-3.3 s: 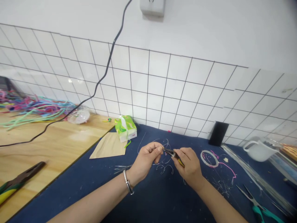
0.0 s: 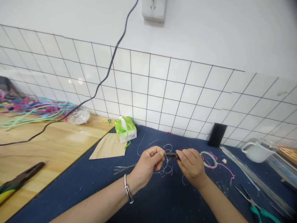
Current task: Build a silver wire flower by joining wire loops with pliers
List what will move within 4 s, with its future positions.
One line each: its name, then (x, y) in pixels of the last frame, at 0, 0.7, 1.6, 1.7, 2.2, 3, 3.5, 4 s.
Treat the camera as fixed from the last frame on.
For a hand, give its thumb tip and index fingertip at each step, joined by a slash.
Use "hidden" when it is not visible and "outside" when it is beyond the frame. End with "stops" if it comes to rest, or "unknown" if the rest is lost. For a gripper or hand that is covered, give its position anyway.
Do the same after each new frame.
left hand: (165, 150)/(163, 159) (164, 151)/(164, 156) (163, 150)/(163, 156) (162, 150)/(163, 156) (162, 150)/(163, 154) (163, 150)/(163, 156) (162, 149)/(162, 155) (160, 148)/(161, 152)

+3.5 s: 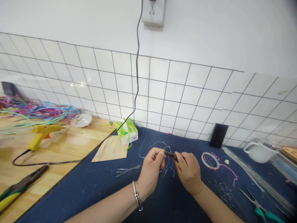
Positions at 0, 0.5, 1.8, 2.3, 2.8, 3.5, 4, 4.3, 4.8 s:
yellow-handled needle-nose pliers: (175, 157) (175, 158) (177, 157) (180, 157) (183, 155) stops
silver wire flower: (166, 155) (165, 155) (172, 165) (171, 166) (175, 162) (174, 158) stops
left hand: (164, 151)/(164, 156) (162, 150)/(162, 154) (170, 165)/(171, 167) (170, 160)/(170, 160) (172, 168)/(171, 169) (171, 167)/(171, 167) (172, 164)/(172, 165) stops
right hand: (177, 161)/(176, 153) (176, 160)/(175, 155) (174, 161)/(173, 158) (178, 158)/(176, 157) (181, 154)/(179, 154) (183, 153)/(181, 152) stops

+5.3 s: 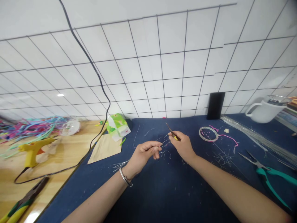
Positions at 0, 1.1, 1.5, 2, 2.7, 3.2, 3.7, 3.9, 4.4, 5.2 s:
yellow-handled needle-nose pliers: (174, 135) (173, 137) (173, 136) (173, 136) (173, 136) (174, 136) (174, 136) (174, 137) (170, 140) (168, 139)
silver wire flower: (165, 142) (164, 145) (164, 145) (164, 145) (164, 145) (164, 145) (164, 145) (164, 146) (164, 148) (162, 152)
left hand: (158, 148)/(162, 146) (160, 150)/(163, 151) (158, 147)/(160, 145) (159, 147)/(160, 142) (160, 149)/(162, 145) (160, 148)/(161, 144) (160, 150)/(160, 152) (161, 151)/(159, 156) (162, 149)/(163, 159) (163, 149)/(164, 145)
right hand: (172, 137)/(169, 135) (170, 139)/(168, 137) (170, 139)/(168, 137) (171, 138)/(168, 137) (171, 139)/(168, 137) (171, 139)/(168, 137) (171, 139)/(169, 137) (171, 139)/(169, 137) (167, 143)/(165, 141) (166, 144)/(165, 142)

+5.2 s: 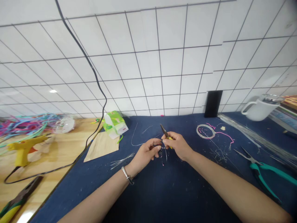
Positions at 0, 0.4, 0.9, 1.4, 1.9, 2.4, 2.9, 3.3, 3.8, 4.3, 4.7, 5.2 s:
yellow-handled needle-nose pliers: (167, 136) (169, 138) (171, 137) (171, 144) stops
silver wire flower: (161, 149) (164, 153) (156, 149) (149, 116) (143, 112) (149, 115) (150, 119) (152, 121) (150, 122) (150, 122) (150, 123) (151, 125)
left hand: (162, 146)/(163, 142) (161, 146)/(163, 146) (152, 136)/(153, 139) (136, 103)/(141, 109) (130, 100)/(137, 106) (138, 103)/(142, 110) (139, 106)/(144, 114) (142, 109)/(145, 114) (141, 109)/(143, 115) (141, 109)/(143, 115) (142, 110)/(144, 114) (143, 112)/(145, 116)
right hand: (165, 141)/(164, 139) (164, 143)/(163, 140) (170, 142)/(171, 136) (165, 112)/(162, 115) (161, 119)/(158, 118) (164, 117)/(164, 119) (165, 120)/(164, 123) (167, 117)/(164, 117) (166, 126)/(158, 119) (166, 128)/(157, 123) stops

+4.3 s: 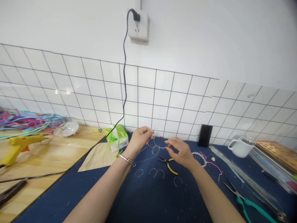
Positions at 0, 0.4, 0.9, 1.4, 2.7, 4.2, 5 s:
silver wire flower: (158, 142) (159, 143) (159, 144) (159, 147) (159, 147) (159, 149) (162, 155)
left hand: (153, 131)/(153, 135) (154, 132)/(154, 135) (155, 133)/(155, 136) (156, 135)/(155, 138) (156, 136)/(155, 139) (159, 135)/(160, 139) (169, 144)/(168, 150)
right hand: (170, 148)/(165, 143) (170, 148)/(165, 142) (171, 149)/(166, 142) (171, 150)/(165, 144) (170, 152)/(165, 149) (170, 152)/(167, 152) (172, 149)/(169, 149)

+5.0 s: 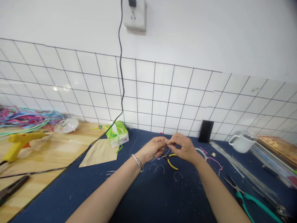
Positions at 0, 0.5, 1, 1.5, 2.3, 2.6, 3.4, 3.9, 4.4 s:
silver wire flower: (162, 151) (164, 153) (160, 162) (154, 175) (152, 175) (151, 173) (152, 172) (152, 174) (152, 175)
left hand: (169, 140)/(167, 146) (168, 138)/(167, 142) (159, 145)/(160, 152) (153, 162)/(155, 165) (154, 163)/(153, 166) (152, 161)/(152, 164) (150, 159)/(152, 163) (152, 163)/(153, 163) (153, 164)/(153, 163)
right hand: (172, 145)/(168, 145) (171, 141)/(171, 140) (164, 147)/(164, 146) (158, 160)/(157, 157) (158, 160)/(156, 159) (157, 162)/(154, 159) (159, 162)/(157, 161) (159, 163)/(158, 163) (158, 161)/(158, 158)

